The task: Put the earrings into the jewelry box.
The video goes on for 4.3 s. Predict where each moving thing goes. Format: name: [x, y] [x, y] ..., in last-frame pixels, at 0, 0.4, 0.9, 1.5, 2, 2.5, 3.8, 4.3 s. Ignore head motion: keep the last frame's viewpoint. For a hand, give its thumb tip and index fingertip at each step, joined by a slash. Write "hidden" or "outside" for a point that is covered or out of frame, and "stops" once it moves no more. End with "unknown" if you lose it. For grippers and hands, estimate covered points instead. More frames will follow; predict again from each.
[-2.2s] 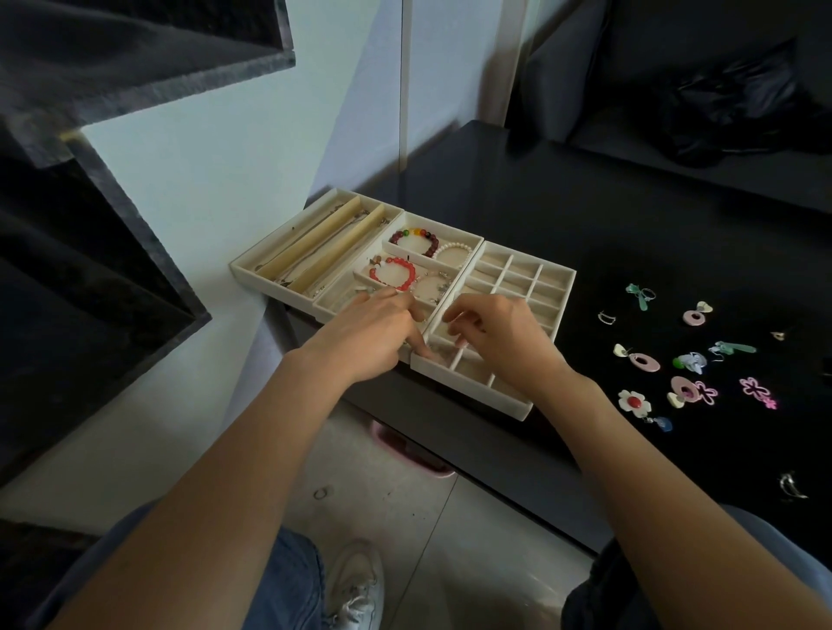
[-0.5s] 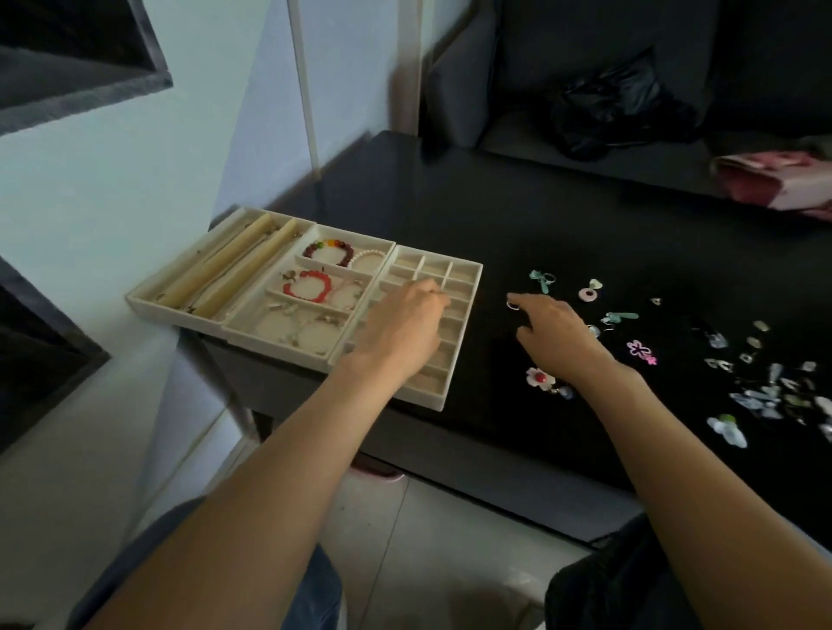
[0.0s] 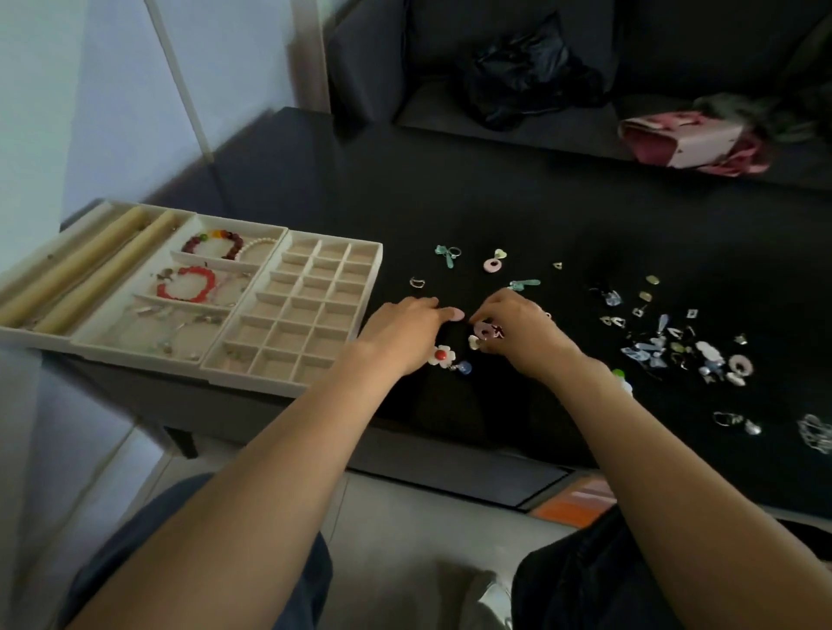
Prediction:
pink ring earring with cream heart: [454, 314] [454, 314] [427, 282] [378, 280] [271, 305] [231, 355] [246, 363] [250, 367]
pink ring earring with cream heart: [484, 333] [492, 327] [480, 316] [433, 279] [290, 306] [246, 363] [241, 373] [249, 374]
left hand: [425, 329]/[462, 298] [443, 307]/[453, 292] [408, 271]/[429, 273] [367, 266]/[391, 267] [287, 300]/[298, 297] [251, 348]/[251, 340] [268, 343]/[268, 342] [261, 350]/[272, 339]
right hand: [481, 339]/[467, 312] [488, 314]/[473, 304] [481, 301]/[468, 300] [440, 259]/[423, 270] [313, 304]/[314, 309] [269, 349]/[274, 347] [276, 354]/[265, 365] [287, 353]/[276, 361]

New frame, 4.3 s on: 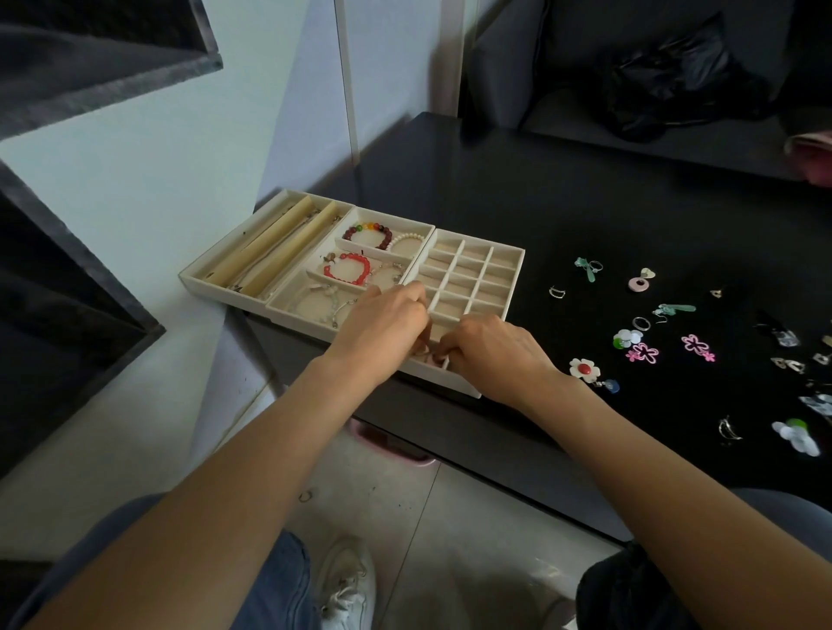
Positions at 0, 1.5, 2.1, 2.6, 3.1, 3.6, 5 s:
pink ring earring with cream heart: [438, 356] hidden hidden hidden hidden hidden [462, 337]
right hand: [445, 342]/[429, 348] [442, 344]/[430, 343] [445, 343]/[432, 343] [452, 340]/[437, 336] [453, 343]/[438, 342] [463, 324]/[444, 320] [458, 330]/[449, 319]

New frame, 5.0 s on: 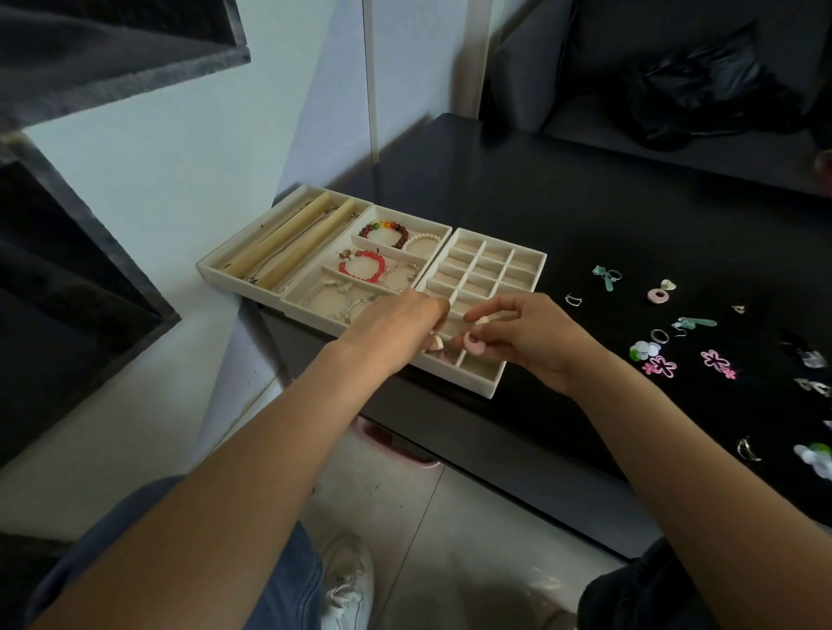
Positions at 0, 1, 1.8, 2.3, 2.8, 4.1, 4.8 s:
pink ring earring with cream heart: [435, 343] [435, 343] [435, 343] [436, 343] [434, 345] [447, 354] [448, 356]
pink ring earring with cream heart: [476, 340] [457, 345] hidden hidden hidden [454, 346] [454, 350]
left hand: [435, 333]/[434, 326] [433, 330]/[434, 324] [431, 332]/[433, 326] [419, 327]/[431, 326] [419, 330]/[447, 324] [443, 339]/[441, 341] [436, 337]/[427, 345]
right hand: [472, 333]/[464, 322] [453, 338]/[462, 335] [445, 338]/[457, 352] [433, 344]/[447, 343] [440, 350]/[446, 356] [459, 334]/[443, 332] [463, 340]/[437, 341]

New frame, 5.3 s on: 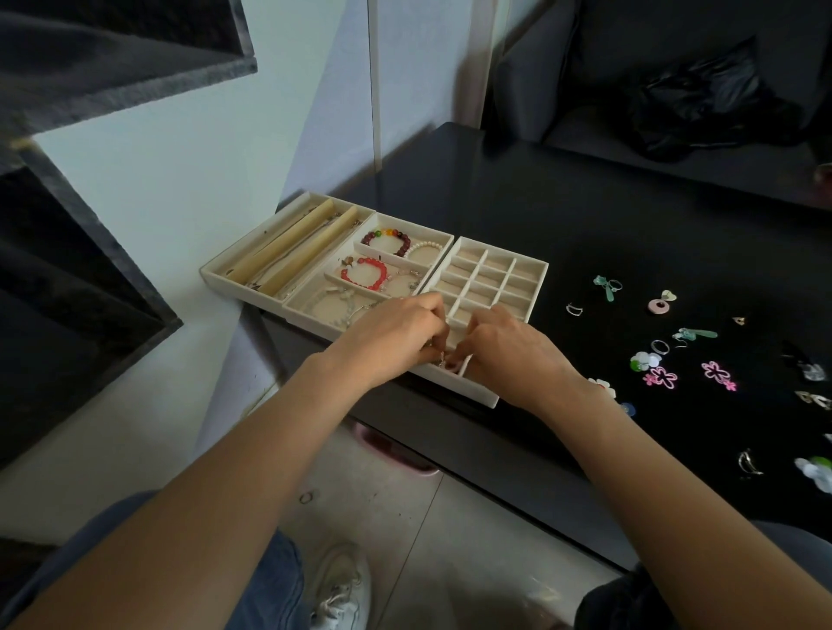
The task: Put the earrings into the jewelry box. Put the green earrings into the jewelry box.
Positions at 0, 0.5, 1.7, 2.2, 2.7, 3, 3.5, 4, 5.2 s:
green bow earring: [606, 286] [606, 286] [606, 286] [606, 286] [606, 286] [606, 286] [617, 289] [631, 285] [490, 260]
green bow earring: [693, 334] [693, 334] [693, 334] [693, 334] [693, 334] [693, 333] [693, 331] [699, 293] [538, 254]
left hand: [441, 354]/[442, 347] [428, 349]/[439, 357] [405, 342]/[441, 346] [407, 347]/[440, 341] [484, 283]/[495, 263] [566, 284]/[576, 261] [598, 300]/[622, 278] [632, 274]/[635, 271] [472, 247]/[485, 257]
right hand: [457, 358]/[442, 348] [465, 365]/[441, 353] [434, 345]/[434, 339] [456, 334]/[452, 334] [566, 299]/[558, 284] [650, 319]/[656, 284] [696, 343]/[684, 309] [682, 294]/[679, 282] [540, 262]/[520, 271]

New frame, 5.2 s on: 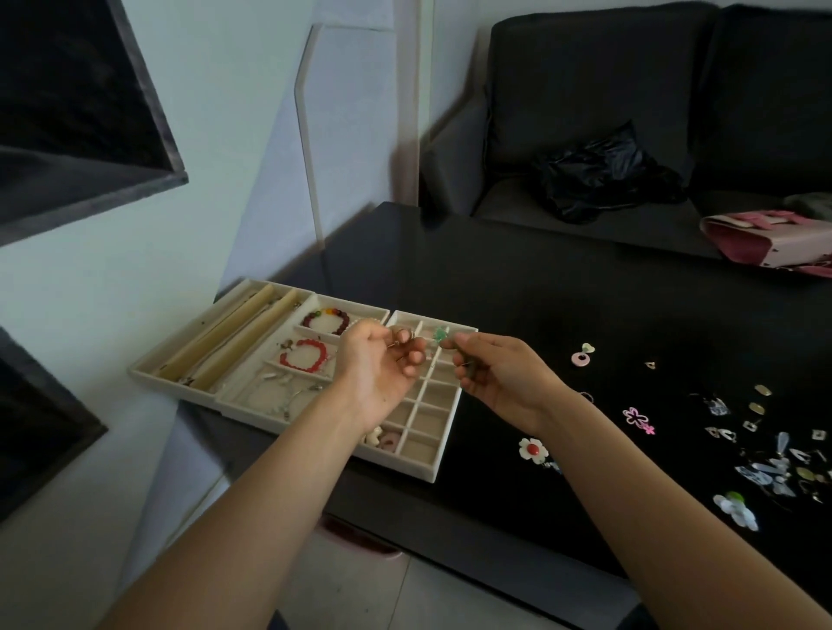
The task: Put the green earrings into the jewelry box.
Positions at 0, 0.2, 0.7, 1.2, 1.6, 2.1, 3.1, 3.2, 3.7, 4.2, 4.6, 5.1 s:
green bow earring: [408, 340] [391, 352] [385, 355] [366, 368] [358, 390] [362, 406] stops
green bow earring: [442, 336] [416, 341] [389, 353] [369, 362] [368, 377] hidden hidden hidden hidden [378, 380] [366, 377] [355, 370]
left hand: [392, 329]/[402, 340] [394, 330]/[380, 352] [389, 339]/[394, 349] [365, 358]/[367, 361] [357, 382]/[348, 387] [373, 387]/[354, 385] [337, 403]/[360, 385] [339, 404]/[360, 388] [342, 397]/[360, 386] [335, 408]/[370, 389] [369, 379]/[368, 373] [365, 369]/[363, 369]
right hand: [455, 338]/[438, 347] [431, 342]/[414, 351] [396, 346]/[380, 366] [386, 354]/[376, 360] [374, 372]/[382, 380] [368, 390]/[385, 402] [380, 377]/[369, 379] [377, 392]/[363, 390] [370, 378]/[366, 377] [393, 381]/[373, 381] [380, 374]/[365, 365] [378, 361]/[361, 361]

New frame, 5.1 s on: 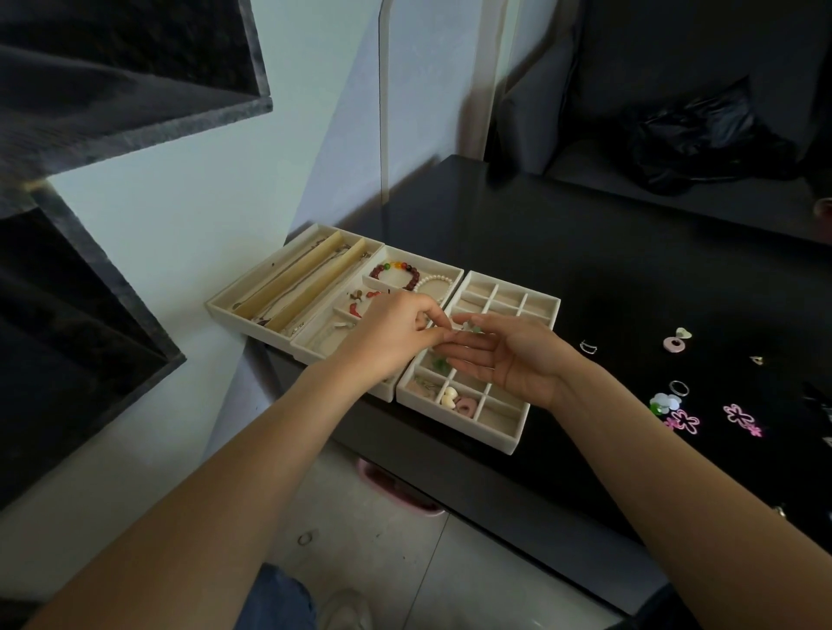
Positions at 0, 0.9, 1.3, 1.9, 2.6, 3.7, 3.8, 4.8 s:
green bow earring: [451, 327] [442, 316] [458, 321] [444, 348] [439, 357] stops
left hand: [451, 328]/[448, 328] [437, 310]/[434, 314] [432, 311]/[433, 315] [421, 323]/[418, 327] [419, 340]/[414, 345] [427, 341]/[409, 348] [427, 341]/[411, 348] [423, 324]/[430, 336]
right hand: [465, 321]/[445, 319] [462, 314]/[444, 314] [467, 319]/[455, 318] [451, 343]/[449, 339] [446, 344]/[443, 337] [456, 348]/[441, 355] [455, 348]/[441, 357] [467, 341]/[450, 347]

